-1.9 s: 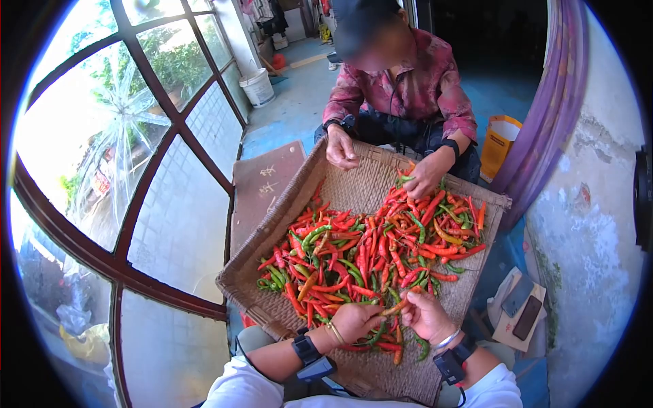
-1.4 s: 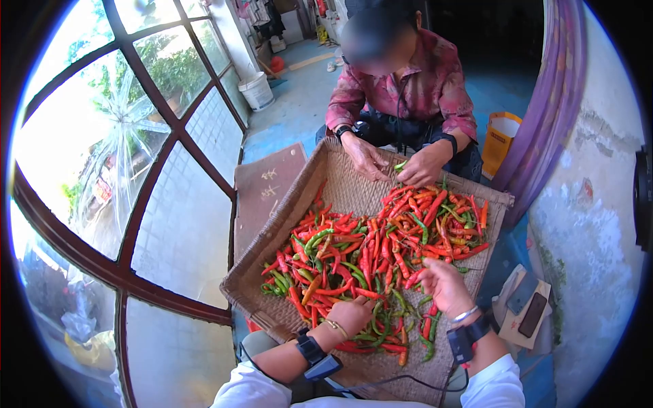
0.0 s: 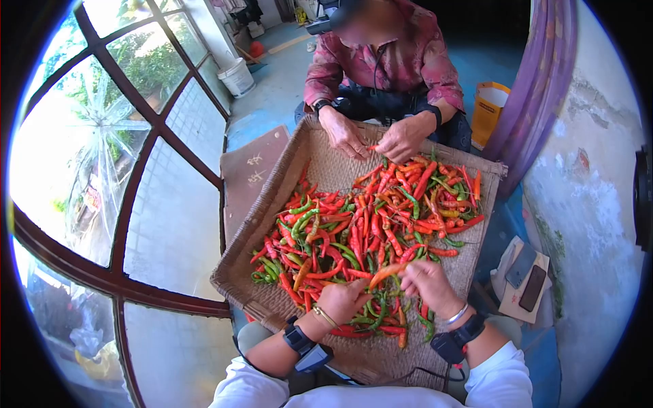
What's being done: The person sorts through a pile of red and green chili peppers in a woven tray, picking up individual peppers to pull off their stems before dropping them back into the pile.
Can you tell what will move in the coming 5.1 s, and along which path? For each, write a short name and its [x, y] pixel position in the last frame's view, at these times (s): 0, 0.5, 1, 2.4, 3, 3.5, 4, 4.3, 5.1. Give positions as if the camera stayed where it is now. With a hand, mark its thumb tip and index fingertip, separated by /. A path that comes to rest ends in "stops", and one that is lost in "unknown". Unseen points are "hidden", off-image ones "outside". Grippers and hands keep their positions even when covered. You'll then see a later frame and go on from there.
red-orange chili: [359, 273] [359, 273] hidden [372, 288] hidden hidden hidden hidden hidden
left hand: [371, 298]/[366, 283] [358, 293]/[355, 283] [351, 272]/[360, 258] [362, 272]/[368, 276] [355, 267]/[359, 263] [320, 248]/[319, 238] [371, 296]/[369, 283] [376, 303]/[375, 289] [368, 296]/[374, 288]
right hand: [410, 266]/[401, 277] [423, 247]/[416, 242] [392, 285]/[386, 282] [379, 301]/[379, 311] [441, 224]/[430, 217] [400, 271]/[392, 271] [379, 300]/[377, 278] [380, 309]/[386, 303] [378, 308]/[379, 311]

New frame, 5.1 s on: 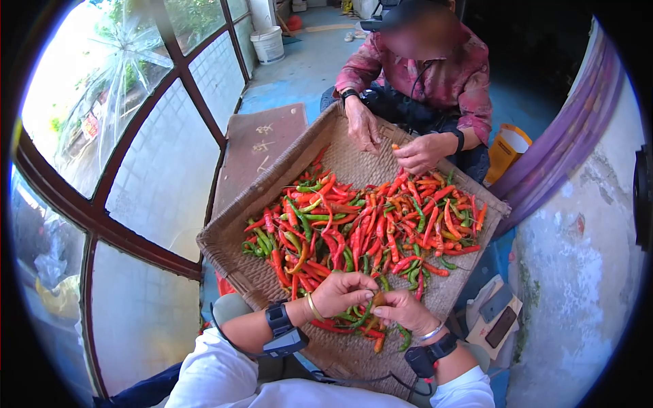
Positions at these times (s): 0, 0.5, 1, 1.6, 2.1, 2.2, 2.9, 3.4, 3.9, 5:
brownish orange chili: [377, 300] [427, 231] [416, 246] [416, 246] hidden hidden hidden hidden hidden hidden
light green chili: hidden hidden hidden [376, 296] [449, 232] [443, 237] [443, 237] hidden hidden hidden
orange-green chili: hidden hidden hidden hidden hidden hidden hidden [379, 285] [415, 253] [414, 265]
left hand: [367, 295]/[375, 288] [370, 299]/[373, 292] [365, 289]/[371, 283] [374, 307]/[378, 284] [335, 268]/[332, 254] [322, 259]/[315, 247] [335, 283]/[336, 278] [365, 311]/[373, 302] [346, 298]/[351, 286] [358, 291]/[364, 278]
right hand: [373, 309]/[372, 313] [452, 244]/[443, 235] [357, 315]/[356, 302] [392, 286]/[381, 289] [453, 251]/[438, 248] [437, 256]/[425, 254] [382, 289]/[374, 288] [383, 288]/[375, 297] [422, 262]/[410, 260] [383, 295]/[375, 293]

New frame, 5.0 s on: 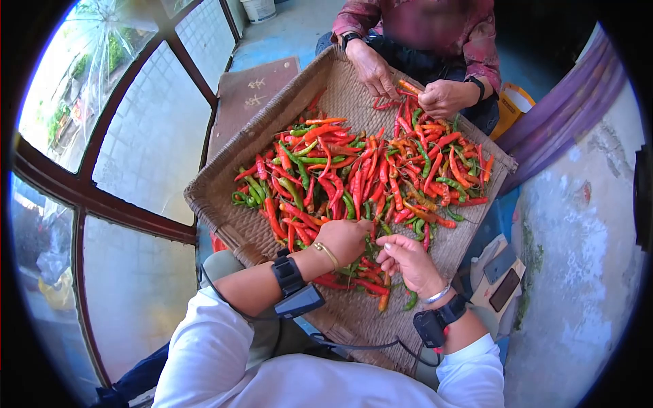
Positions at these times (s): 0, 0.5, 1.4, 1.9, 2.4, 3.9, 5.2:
small green chili: [371, 245] [383, 251] hidden hidden hidden hidden hidden
left hand: [360, 241]/[367, 227] [380, 262]/[384, 237] [357, 274]/[358, 268] [368, 261]/[367, 250] [367, 255]/[372, 242] [386, 268]/[380, 271] [363, 273]/[365, 267]
right hand: [388, 245]/[379, 244] [382, 248]/[376, 253] [381, 253]/[385, 245] [383, 250]/[391, 241] [390, 248]/[397, 242] [389, 248]/[389, 246] [374, 277]/[378, 266]

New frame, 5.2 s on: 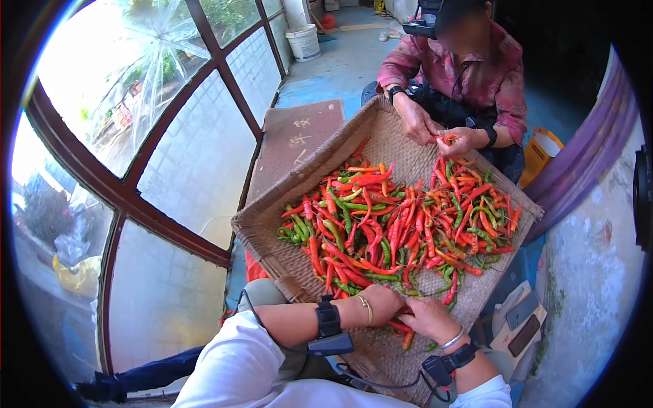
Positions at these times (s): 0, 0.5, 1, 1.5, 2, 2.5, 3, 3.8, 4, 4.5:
long green chili: hidden [411, 300] [472, 225] [477, 206] hidden hidden hidden hidden hidden hidden
yellow-green chili: hidden hidden hidden hidden hidden [419, 280] [443, 271] hidden hidden hidden
left hand: [392, 312]/[394, 307] [408, 295]/[412, 290] [406, 284]/[405, 284] [391, 306]/[391, 296] [387, 304]/[390, 297] [398, 304]/[394, 297] [414, 304]/[413, 301] [411, 274]/[412, 278] [410, 277]/[411, 278] [416, 301]/[411, 305]
right hand: [402, 316]/[406, 307] [401, 306]/[402, 309] [502, 234]/[494, 226] [413, 294]/[417, 289] [407, 293]/[409, 292] [418, 283]/[420, 282] [453, 265]/[451, 267] [401, 307]/[407, 304] [407, 300]/[413, 308] [413, 295]/[412, 298]

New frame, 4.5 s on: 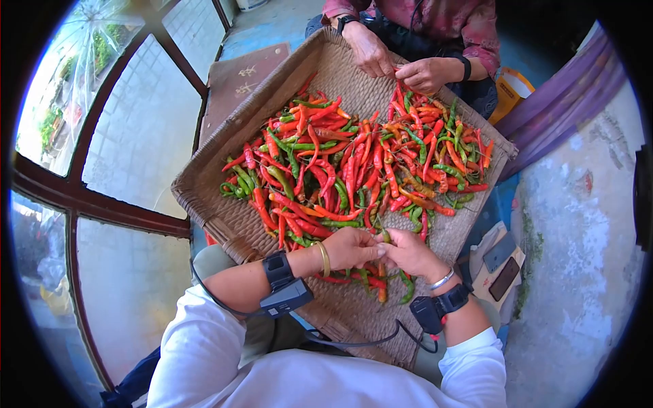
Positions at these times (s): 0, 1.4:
curved green chili: [385, 237] [450, 171]
left hand: [382, 251]/[377, 255] [359, 260]/[350, 250]
right hand: [379, 244]/[378, 247] [443, 184]/[436, 175]

